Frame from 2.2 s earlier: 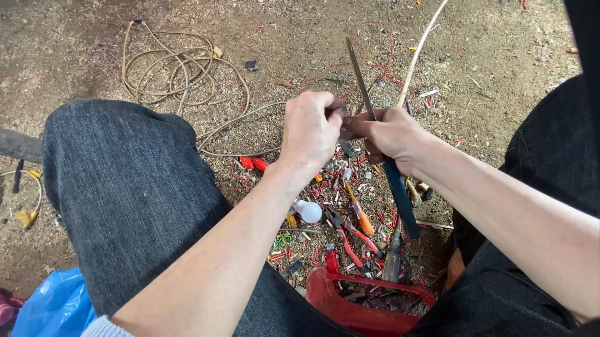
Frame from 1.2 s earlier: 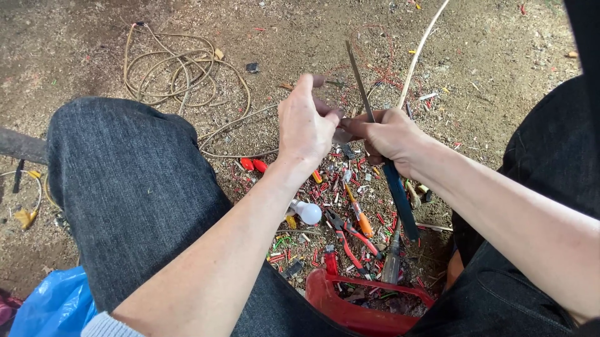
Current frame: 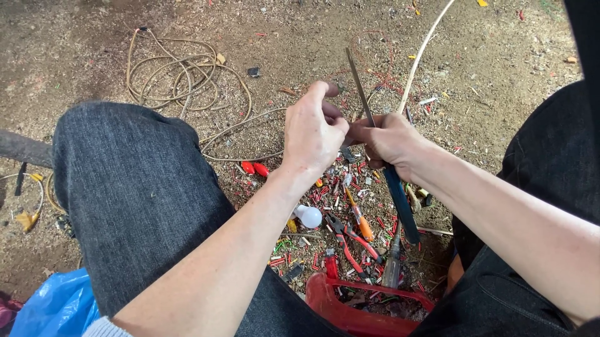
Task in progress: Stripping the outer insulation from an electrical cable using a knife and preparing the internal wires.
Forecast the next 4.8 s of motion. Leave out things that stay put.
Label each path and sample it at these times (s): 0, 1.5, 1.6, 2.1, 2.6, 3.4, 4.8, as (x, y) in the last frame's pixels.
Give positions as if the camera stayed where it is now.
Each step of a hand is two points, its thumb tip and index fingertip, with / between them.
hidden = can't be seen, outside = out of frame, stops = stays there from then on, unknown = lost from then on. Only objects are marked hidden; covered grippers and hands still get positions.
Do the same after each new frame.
knife with blue handle: (371, 124) (370, 128) (370, 128) (371, 127) (372, 130) (368, 133) (367, 137)
left hand: (338, 120)/(337, 92) (333, 124)/(331, 98) (334, 123)/(334, 97) (333, 124)/(329, 100) (334, 123)/(327, 100) (335, 129)/(323, 104) (332, 132)/(324, 104)
right hand: (345, 133)/(350, 135) (344, 136)/(349, 141) (344, 135)/(349, 139) (347, 137)/(350, 141) (349, 142)/(350, 141) (350, 144)/(349, 143) (351, 150)/(351, 148)

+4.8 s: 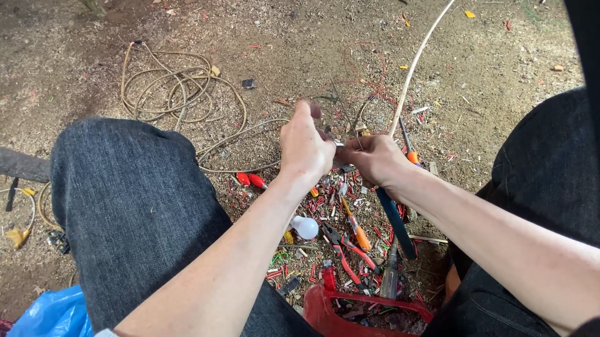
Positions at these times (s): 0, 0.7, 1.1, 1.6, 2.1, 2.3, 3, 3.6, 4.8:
left hand: (326, 142)/(318, 115) (331, 141)/(323, 113) (325, 140)/(317, 118) (327, 137)/(316, 117) (327, 141)/(316, 116) (323, 139)/(311, 120) (328, 143)/(312, 123) (326, 144)/(310, 131) (321, 148)/(307, 130)

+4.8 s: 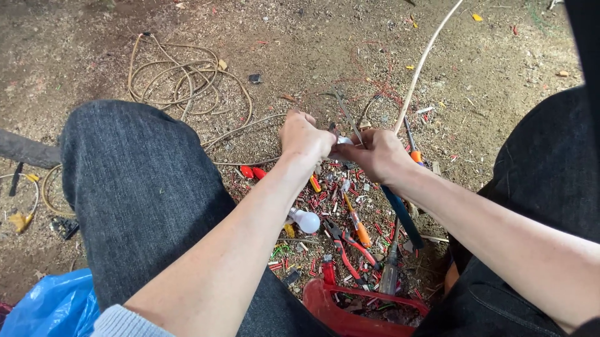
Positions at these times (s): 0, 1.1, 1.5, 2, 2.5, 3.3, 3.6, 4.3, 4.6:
left hand: (325, 142)/(312, 124) (324, 149)/(318, 137) (332, 145)/(322, 122) (326, 147)/(317, 136) (327, 150)/(316, 142) (329, 149)/(318, 140) (325, 149)/(315, 131) (332, 143)/(324, 125) (327, 143)/(316, 131)

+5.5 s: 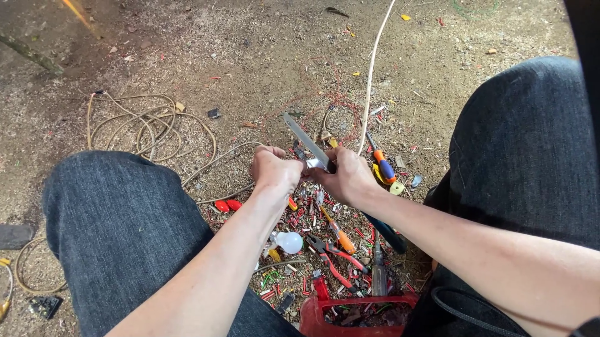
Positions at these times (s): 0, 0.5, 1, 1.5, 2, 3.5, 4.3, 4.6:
knife with blue handle: (329, 165) (330, 163) (341, 143) (340, 142) (336, 142) (335, 138) (335, 149) (341, 150)
white electrical cable: (370, 75) (369, 74) (366, 69) (352, 74) (352, 74) (352, 78) (352, 82) (360, 85)
white lamp socket: (315, 164) (315, 161) (315, 142) (303, 137) (299, 137) (287, 138) (290, 143) (301, 139)
left hand: (292, 168)/(280, 155) (299, 162)/(287, 145) (296, 140)/(285, 122) (285, 135)/(283, 140) (288, 130)/(285, 132) (273, 131)/(281, 137) (278, 128)/(288, 138) (268, 128)/(264, 120)
right hand: (310, 175)/(321, 164) (310, 173)/(322, 166) (314, 147)/(323, 148) (310, 133)/(318, 141) (310, 131)/(318, 136) (306, 132)/(308, 127) (301, 146)/(312, 146) (309, 139)/(322, 141)

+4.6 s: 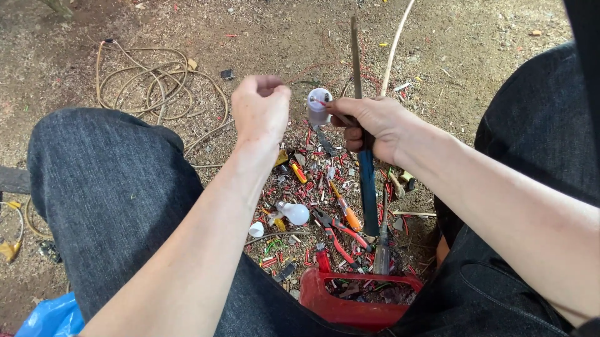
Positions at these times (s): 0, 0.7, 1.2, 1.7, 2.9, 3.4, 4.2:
white electrical cable: (393, 48) (391, 48) (384, 43) (386, 42) (393, 48) (378, 39) (400, 37)
white lamp socket: (319, 106) (319, 112) (313, 113) (312, 111) (323, 121) (312, 113) (336, 131)
left hand: (284, 91)/(280, 81) (308, 114)/(311, 91) (310, 126)/(305, 122) (308, 119)/(310, 117) (308, 123)/(296, 97) (315, 120)/(308, 125) (319, 123)/(314, 82)
right hand: (327, 107)/(341, 110) (327, 117)/(339, 119) (326, 121)/(335, 121) (325, 115)/(333, 117) (329, 118)/(340, 113) (321, 119)/(320, 112) (335, 117)/(330, 119)

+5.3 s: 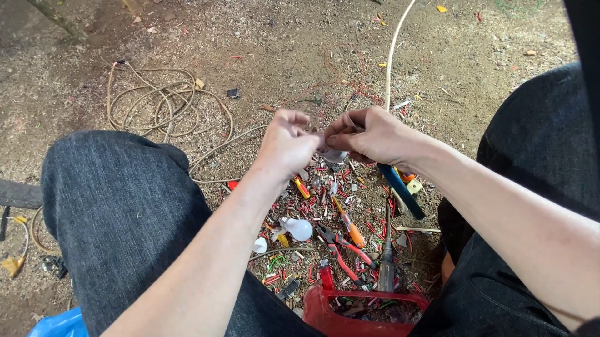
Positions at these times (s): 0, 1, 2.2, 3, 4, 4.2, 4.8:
knife with blue handle: (361, 133) (362, 127) (363, 144) (361, 122) (312, 130) (316, 133) (326, 131)
white electrical cable: (390, 54) (385, 58) (384, 54) (369, 36) (368, 10) (373, 7) outside
left hand: (313, 142)/(306, 120) (323, 137)/(330, 96) (317, 148)/(302, 145) (316, 132)/(322, 84) (289, 139)/(284, 129) (291, 137)/(290, 128) (297, 146)/(303, 146)
right hand: (332, 145)/(330, 141) (336, 133)/(336, 140) (330, 150)/(327, 149) (331, 137)/(329, 137) (290, 140)/(300, 130) (292, 142)/(301, 134) (303, 146)/(300, 143)

